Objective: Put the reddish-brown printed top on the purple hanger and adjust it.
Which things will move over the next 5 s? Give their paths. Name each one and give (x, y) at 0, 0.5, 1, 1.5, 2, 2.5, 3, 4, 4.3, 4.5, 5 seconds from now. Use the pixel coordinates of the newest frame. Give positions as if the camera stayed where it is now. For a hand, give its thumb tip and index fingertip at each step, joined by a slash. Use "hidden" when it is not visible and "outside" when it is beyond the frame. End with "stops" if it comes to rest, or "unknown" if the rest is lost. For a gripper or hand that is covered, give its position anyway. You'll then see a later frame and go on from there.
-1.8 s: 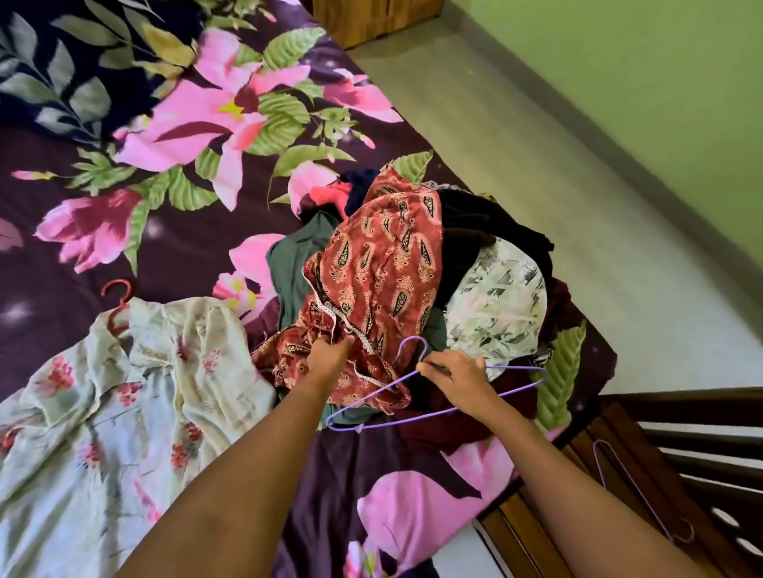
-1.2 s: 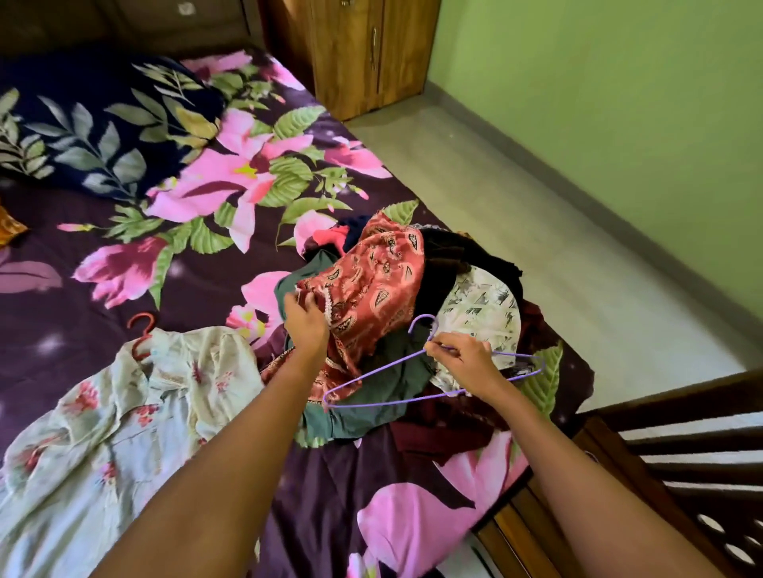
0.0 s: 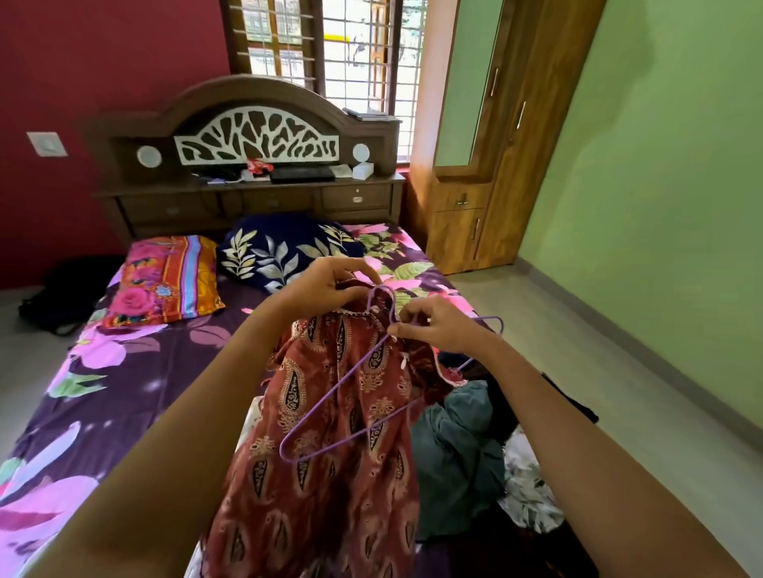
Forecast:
reddish-brown paisley top: (334, 441) (393, 410) (396, 404) (363, 447) (373, 444) (384, 402) (365, 399) (362, 397) (365, 397) (366, 390) (372, 396)
purple hanger: (391, 369) (416, 351) (456, 363) (461, 341) (430, 345) (419, 334) (383, 305) (386, 298) (368, 292) (359, 298) (362, 302)
left hand: (371, 291)/(381, 281) (315, 327)/(314, 323) (324, 287)/(322, 298) (349, 321)/(322, 322) (366, 299)/(357, 301) (410, 292)/(406, 291) (368, 268)/(360, 277) (382, 255)/(357, 277) (353, 250)/(335, 274) (349, 258)/(330, 278) (362, 271)/(343, 285)
right hand: (386, 330)/(402, 334) (420, 310)/(427, 318) (447, 334)/(450, 333) (459, 312)/(461, 307) (438, 309)/(441, 315) (416, 293)/(419, 306) (442, 305)/(451, 326) (402, 369)/(396, 354) (445, 365)/(449, 368) (459, 344)/(479, 354) (467, 317)/(475, 318)

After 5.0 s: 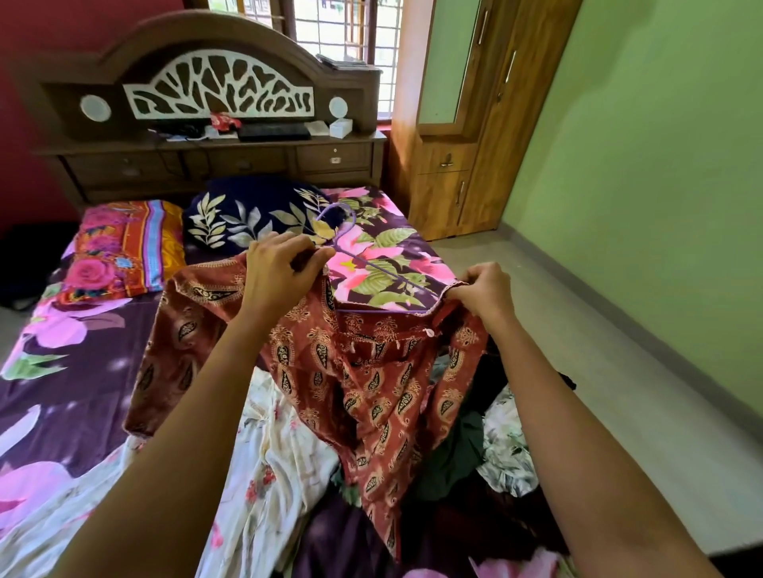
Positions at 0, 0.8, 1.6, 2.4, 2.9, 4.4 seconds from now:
reddish-brown paisley top: (346, 381) (341, 383) (348, 381) (348, 375) (360, 374) (357, 376)
purple hanger: (331, 280) (322, 281) (336, 284) (350, 281) (336, 280) (339, 271)
left hand: (330, 245)/(310, 260) (316, 238)/(294, 252) (329, 245)/(316, 263) (351, 235)/(331, 252) (359, 255)/(310, 267) (339, 234)/(318, 262)
right hand: (448, 292)/(457, 294) (450, 293)/(455, 280) (392, 266)/(389, 247) (365, 236)/(360, 217) (363, 241)/(377, 240) (449, 258)/(437, 244)

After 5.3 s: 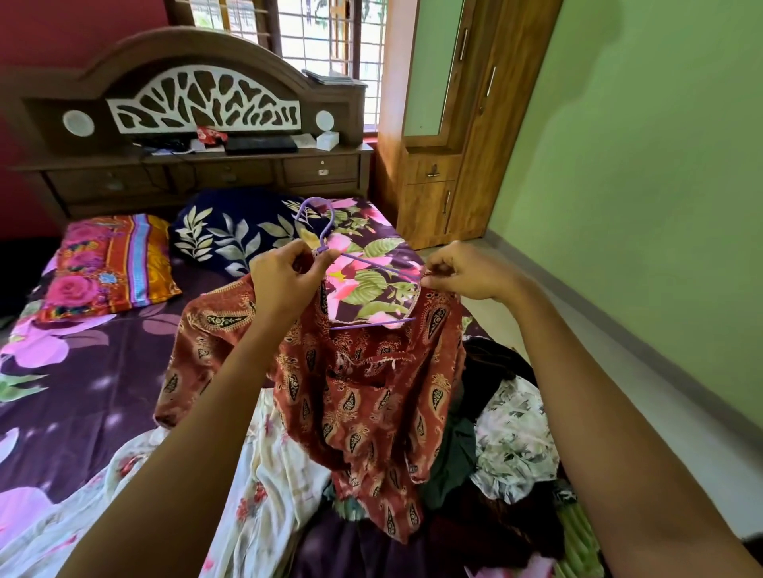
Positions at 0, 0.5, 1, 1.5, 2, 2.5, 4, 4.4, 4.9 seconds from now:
reddish-brown paisley top: (352, 393) (363, 370) (359, 316) (351, 278) (364, 294) (354, 317) (378, 328) (385, 330) (374, 325)
purple hanger: (328, 286) (378, 227) (376, 135) (376, 80) (370, 97) (379, 148) (421, 163) (419, 169) (381, 159)
left hand: (339, 249)/(311, 272) (247, 249)/(248, 239) (287, 101)/(284, 107) (298, 43)/(282, 63) (299, 62)/(282, 90) (314, 103)/(293, 114) (256, 133)/(259, 129) (297, 147)/(304, 153) (304, 113)/(296, 127)
right hand: (419, 282)/(416, 281) (470, 215)/(461, 215) (477, 132)/(466, 131) (491, 90)/(529, 68) (498, 123)/(499, 135) (459, 144)/(462, 144) (435, 105)/(429, 118) (424, 115)/(417, 122) (418, 112)/(408, 107)

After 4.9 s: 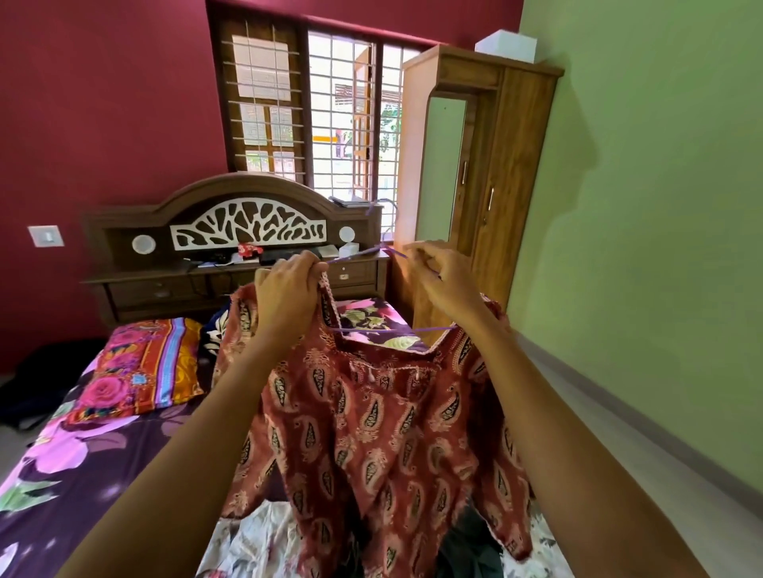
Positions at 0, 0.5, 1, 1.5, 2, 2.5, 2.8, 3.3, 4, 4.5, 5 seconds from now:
reddish-brown paisley top: (376, 435) (327, 408) (323, 433) (270, 441) (277, 452) (299, 439) (328, 448) (353, 442) (347, 440) (360, 447) (362, 445)
purple hanger: (381, 288) (330, 253) (346, 288) (355, 279) (360, 272) (329, 272) (326, 296) (343, 312) (341, 316) (371, 326) (364, 318)
left hand: (321, 258)/(314, 266) (252, 234)/(255, 244) (274, 261)/(273, 268) (285, 256)/(284, 264) (279, 247)/(280, 257) (248, 248)/(249, 253) (250, 270)/(250, 274) (273, 285)/(273, 287) (271, 290)/(270, 293) (307, 299)/(307, 304) (304, 285)/(304, 290)
right hand: (409, 254)/(403, 249) (437, 264)/(455, 275) (443, 245)/(437, 249) (369, 359)/(375, 361) (307, 386)/(319, 394) (442, 392)/(434, 379) (460, 360)/(463, 354) (455, 306)/(467, 316) (446, 299)/(457, 303) (385, 275)/(390, 289) (409, 304)/(400, 294)

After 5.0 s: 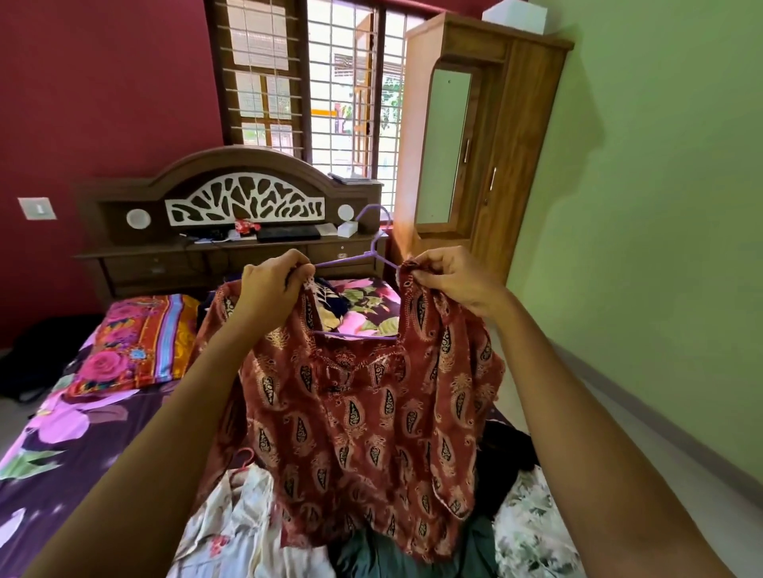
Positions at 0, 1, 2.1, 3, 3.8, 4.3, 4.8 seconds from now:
reddish-brown paisley top: (364, 417) (334, 408) (311, 422) (315, 438) (328, 430) (318, 432) (337, 415)
purple hanger: (367, 293) (311, 301) (283, 310) (296, 326) (295, 319) (303, 323) (309, 304)
left hand: (306, 258)/(307, 264) (335, 252)/(328, 255) (306, 271)/(301, 275) (322, 290)/(313, 299) (313, 274)/(309, 288) (328, 287)/(322, 293) (317, 262)/(318, 267)
right hand: (412, 279)/(404, 269) (401, 344)/(427, 335) (389, 314)/(416, 322) (354, 373)/(388, 369) (387, 375)/(376, 377) (374, 315)/(390, 313) (428, 308)/(412, 291)

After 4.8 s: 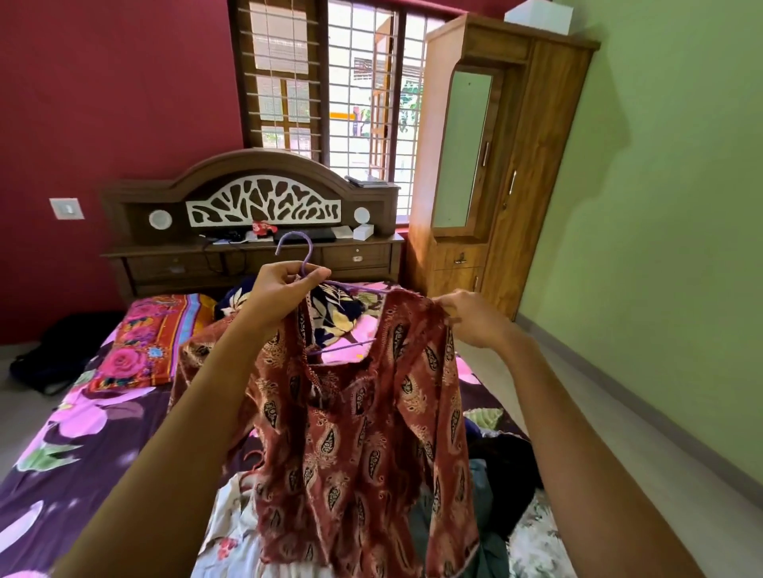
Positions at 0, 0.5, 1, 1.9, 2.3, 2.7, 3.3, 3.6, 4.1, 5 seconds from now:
reddish-brown paisley top: (346, 429) (350, 430) (378, 414) (326, 532) outside hidden outside outside outside outside
purple hanger: (320, 312) (355, 300) (382, 272) (355, 321) outside outside outside (107, 500) (188, 471) (170, 511)
left hand: (328, 269)/(330, 275) (316, 272)/(324, 280) (284, 277)/(290, 271) (219, 318)/(237, 299) outside unknown
right hand: (443, 318)/(427, 300) (396, 277)/(390, 277) (426, 248)/(423, 251) (453, 308)/(446, 287) (427, 507)/(406, 488) outside (154, 516)/(161, 501) (206, 460)/(208, 456) (249, 454)/(250, 454) outside

